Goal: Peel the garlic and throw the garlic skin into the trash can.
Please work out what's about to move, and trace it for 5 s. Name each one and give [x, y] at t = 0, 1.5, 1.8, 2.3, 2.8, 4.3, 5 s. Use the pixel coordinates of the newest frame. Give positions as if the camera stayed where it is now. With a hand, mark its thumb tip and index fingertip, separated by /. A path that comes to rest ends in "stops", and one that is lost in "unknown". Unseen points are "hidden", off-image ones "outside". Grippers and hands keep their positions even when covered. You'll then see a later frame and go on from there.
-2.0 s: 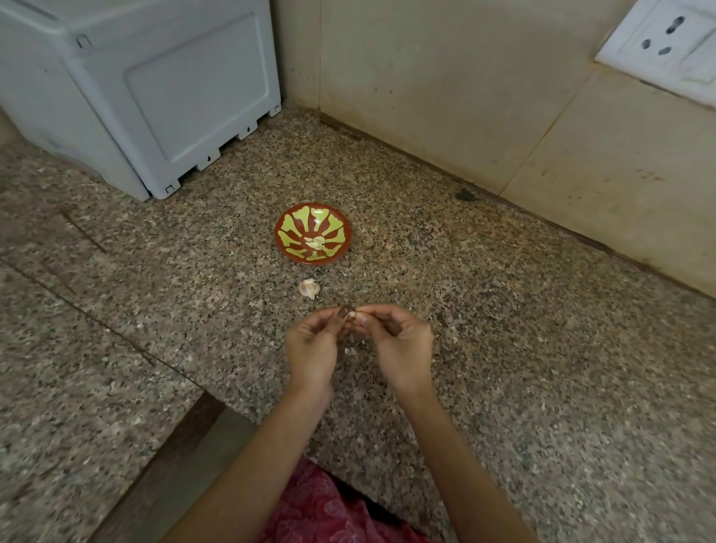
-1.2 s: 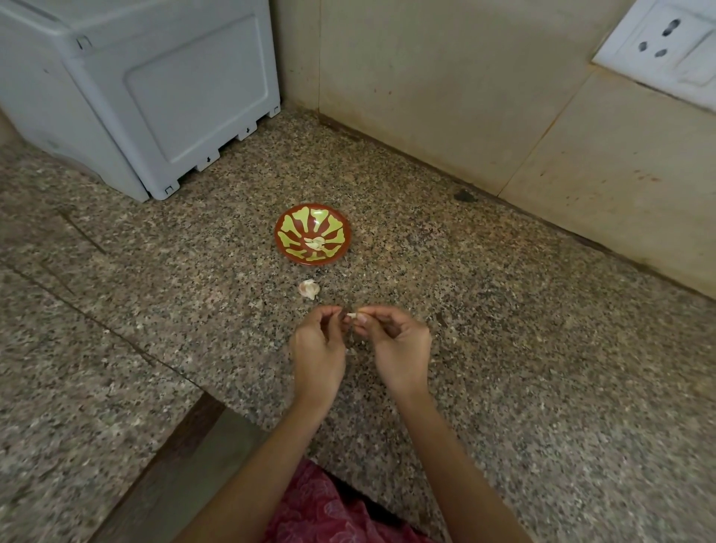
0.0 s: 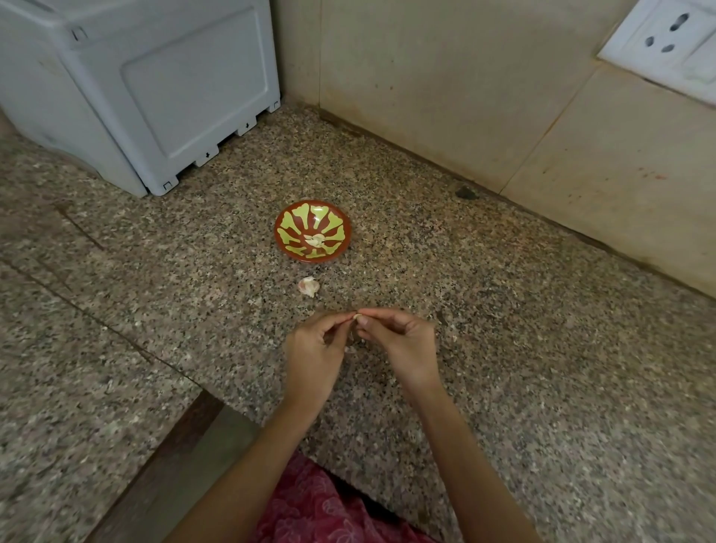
pale garlic clove: [357, 318] [368, 288] [368, 288] [368, 288] [368, 288] hidden hidden
scrap of garlic skin: hidden [354, 357] [379, 335] [385, 324] outside outside hidden
left hand: [345, 323]/[350, 309] [302, 341]/[313, 325] [300, 346]/[313, 329] [296, 363]/[307, 348] outside outside outside
right hand: [362, 323]/[362, 311] [380, 380]/[352, 360] [387, 340]/[377, 333] [389, 338]/[384, 320] outside outside outside

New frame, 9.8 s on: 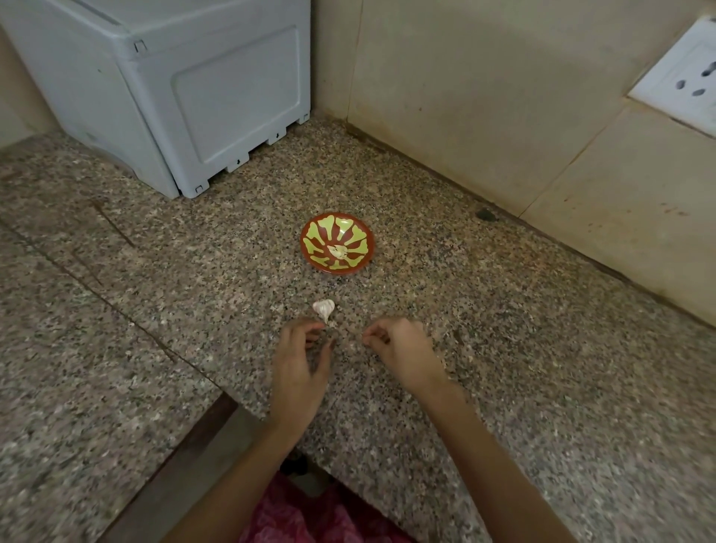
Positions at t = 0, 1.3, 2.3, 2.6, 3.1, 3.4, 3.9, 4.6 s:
left hand: [327, 344]/[324, 325] [346, 352]/[353, 342] [355, 352]/[363, 343] [356, 348]/[361, 340] [356, 346]/[361, 332] [361, 353]/[366, 339] [362, 344]/[364, 333] [361, 338]/[368, 329]
right hand: [367, 338]/[362, 335] [364, 354]/[362, 345] [370, 350]/[365, 345] [368, 348]/[363, 342] [374, 349]/[369, 341] [372, 347]/[371, 339] [373, 337]/[371, 329] [373, 332]/[374, 327]

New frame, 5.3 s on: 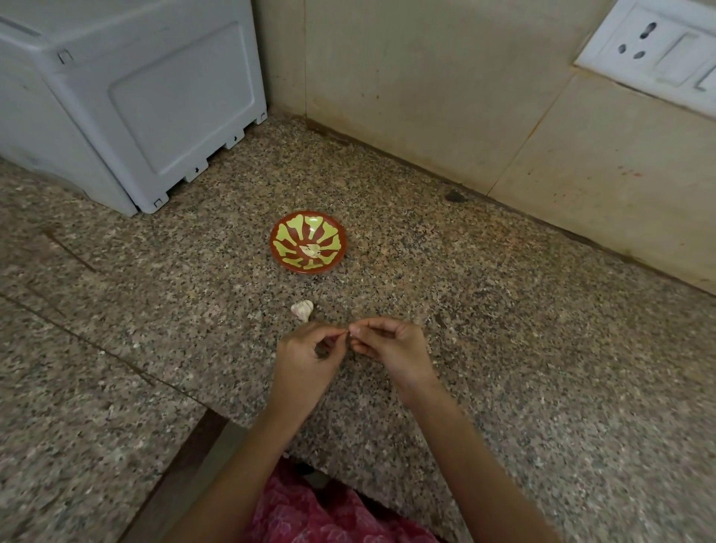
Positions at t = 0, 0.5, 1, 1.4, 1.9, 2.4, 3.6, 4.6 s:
small garlic clove: [350, 329] [357, 337] [362, 333] [362, 330] [356, 322] [354, 321] [365, 330] [360, 332]
left hand: [342, 340]/[345, 330] [341, 344]/[344, 334] [350, 341]/[356, 327] [354, 336]/[357, 325] [349, 330]/[353, 317] [346, 326]/[350, 316] [350, 335]/[352, 329] [359, 333]/[359, 324]
right hand: [353, 331]/[352, 325] [359, 338]/[355, 331] [365, 334]/[364, 327] [364, 331]/[363, 327] [361, 333]/[361, 324] [361, 330]/[360, 317] [368, 332]/[367, 322] [364, 334]/[380, 325]

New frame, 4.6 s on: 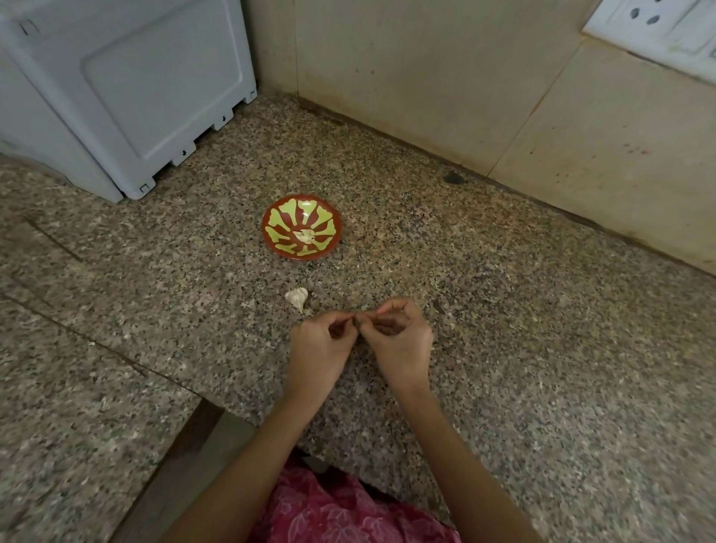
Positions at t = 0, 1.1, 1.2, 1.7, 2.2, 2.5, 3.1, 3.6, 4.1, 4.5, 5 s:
right hand: [360, 322]/[377, 312] [364, 319]/[378, 309] [364, 318]/[376, 308] [361, 320]/[374, 306] [362, 320]/[376, 305] [361, 317]/[371, 301] [366, 315]/[375, 300] [367, 316]/[375, 303] [364, 318]/[364, 301] [362, 319]/[360, 308] [360, 322]/[357, 307]

